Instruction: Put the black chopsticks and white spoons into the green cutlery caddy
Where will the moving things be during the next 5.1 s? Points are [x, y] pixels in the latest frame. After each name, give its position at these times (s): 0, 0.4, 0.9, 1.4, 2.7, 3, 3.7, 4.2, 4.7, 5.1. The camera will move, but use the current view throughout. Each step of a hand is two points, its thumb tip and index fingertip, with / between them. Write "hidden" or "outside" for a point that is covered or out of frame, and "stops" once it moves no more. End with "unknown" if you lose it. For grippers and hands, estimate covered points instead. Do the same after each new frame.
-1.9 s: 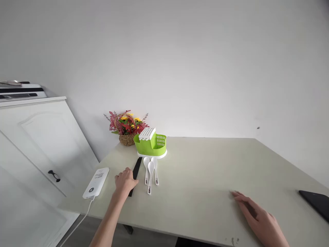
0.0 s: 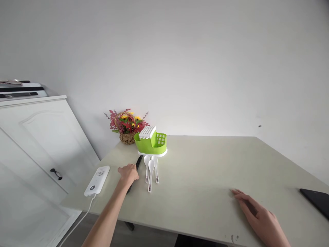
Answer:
bunch of black chopsticks: [136, 169] [136, 165] [136, 166] [135, 166] [132, 166] [143, 161] [188, 163] [188, 165] [193, 161] [192, 160]
left hand: [134, 180]/[136, 173] [134, 179]/[135, 173] [135, 178]/[134, 172] [134, 175]/[131, 170] [129, 174]/[128, 169] [146, 163]/[147, 168] [195, 160]/[188, 173] [195, 164]/[188, 175] [200, 163]/[191, 173] [197, 162]/[195, 173]
right hand: [239, 202]/[236, 199] [240, 201]/[235, 198] [240, 201]/[235, 199] [239, 201]/[235, 199] [239, 201]/[235, 198] [239, 200]/[235, 198] [240, 197]/[234, 196] [241, 196]/[235, 195] [220, 179]/[216, 180] [195, 154]/[192, 153]

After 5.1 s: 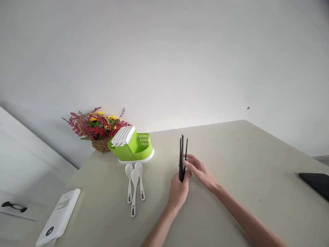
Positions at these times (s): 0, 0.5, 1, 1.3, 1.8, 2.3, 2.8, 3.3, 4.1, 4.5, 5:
bunch of black chopsticks: [182, 168] [185, 169] [186, 174] [183, 180] [183, 185] [185, 190] stops
green cutlery caddy: [132, 146] [132, 146] [132, 146] [132, 146] [132, 146] [132, 146] [132, 146] [134, 146] [182, 136] [190, 136] [190, 136]
left hand: [189, 169]/[188, 182] [191, 171]/[192, 177] [188, 199]/[185, 178] [183, 210]/[183, 188] [187, 211]/[185, 191] [190, 212]/[185, 190] [176, 192]/[168, 172] [126, 140]/[124, 134] [190, 128]/[186, 121] [201, 136]/[199, 124] [155, 183]/[147, 169]
right hand: [185, 161]/[181, 158] [178, 156]/[179, 163] [181, 161]/[185, 169] [180, 169]/[177, 170] [182, 174]/[180, 162] [183, 172]/[180, 160] [183, 168]/[182, 160] [189, 162]/[185, 160] [186, 164]/[181, 163] [186, 165]/[185, 169] [187, 165]/[183, 164]

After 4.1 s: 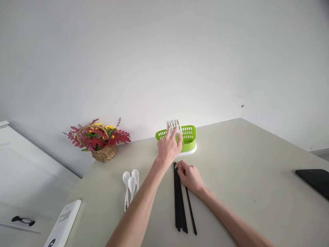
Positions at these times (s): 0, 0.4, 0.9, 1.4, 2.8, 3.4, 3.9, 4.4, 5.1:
green cutlery caddy: [177, 140] [185, 140] stops
bunch of white spoons: [131, 187] [131, 187] [131, 187] [129, 194] [132, 186] [168, 172] [197, 168] [202, 177] [205, 185]
left hand: [180, 134]/[177, 127] [190, 141]/[189, 129] [150, 190]/[142, 177] [143, 204]/[135, 188] [133, 188]/[132, 185] [169, 179]/[171, 175] [200, 177]/[203, 168] [206, 183]/[208, 177] [205, 187]/[207, 187]
right hand: [181, 169]/[176, 168] [181, 170]/[180, 174] [182, 170]/[178, 170] [187, 171]/[184, 171] [188, 172]/[186, 173] [190, 165]/[188, 159] [194, 159]/[193, 153] [195, 165]/[192, 160] [198, 167]/[194, 164]

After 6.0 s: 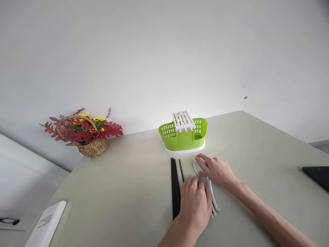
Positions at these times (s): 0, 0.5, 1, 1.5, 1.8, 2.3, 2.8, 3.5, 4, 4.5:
pair of black chopsticks: hidden hidden hidden hidden hidden hidden [171, 199] [164, 197] [158, 192] [157, 175]
left hand: [207, 187]/[206, 174] [208, 186]/[204, 172] [206, 185]/[202, 171] [208, 186]/[204, 175] [184, 194]/[185, 185] [171, 207]/[168, 207] [171, 209]/[168, 206] [162, 195]/[160, 192] [156, 188]/[161, 186] [160, 181]/[160, 182]
right hand: [200, 161]/[199, 163] [201, 159]/[199, 161] [210, 161]/[208, 166] [221, 166]/[217, 162] [231, 181]/[227, 176] [236, 195]/[232, 200] [234, 195]/[231, 199] [233, 197]/[230, 200] stops

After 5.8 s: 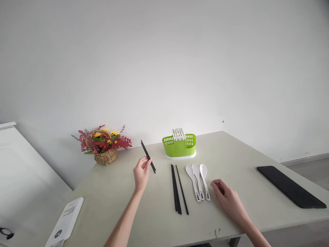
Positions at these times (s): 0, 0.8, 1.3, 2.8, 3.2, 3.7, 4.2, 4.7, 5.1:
pair of black chopsticks: [149, 157] [153, 163] [191, 174] [178, 163] [151, 140] [165, 130] [173, 135] stops
left hand: [151, 159]/[150, 158] [158, 165]/[156, 164] [196, 173]/[192, 173] [179, 162]/[179, 164] [156, 140]/[154, 141] [168, 130]/[167, 133] [175, 135]/[174, 137] [175, 137]/[175, 138] [169, 136]/[168, 136]
right hand: [212, 184]/[213, 190] [211, 184]/[213, 190] [208, 188]/[207, 195] [208, 174]/[206, 172] [195, 149]/[191, 143] [196, 153]/[193, 150] [198, 153]/[196, 151] stops

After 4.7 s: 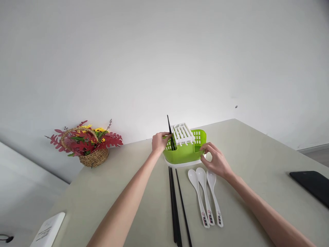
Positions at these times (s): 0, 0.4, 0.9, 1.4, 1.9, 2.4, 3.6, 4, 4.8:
pair of black chopsticks: hidden hidden [174, 207] [155, 214] [147, 199] [151, 170] [160, 162] [166, 161] [166, 157]
left hand: [172, 134]/[172, 134] [163, 134]/[162, 133] [172, 185]/[169, 187] [160, 193]/[157, 196] [152, 199]/[153, 202] [151, 171]/[153, 168] [162, 163]/[162, 162] [163, 158]/[163, 158] [163, 156]/[164, 157]
right hand: [203, 156]/[200, 152] [203, 157]/[200, 152] [216, 153]/[214, 150] [214, 156]/[212, 155] [214, 157]/[211, 156] [207, 160]/[204, 162] [202, 163]/[198, 167] [188, 167]/[185, 167] [189, 163]/[188, 165]

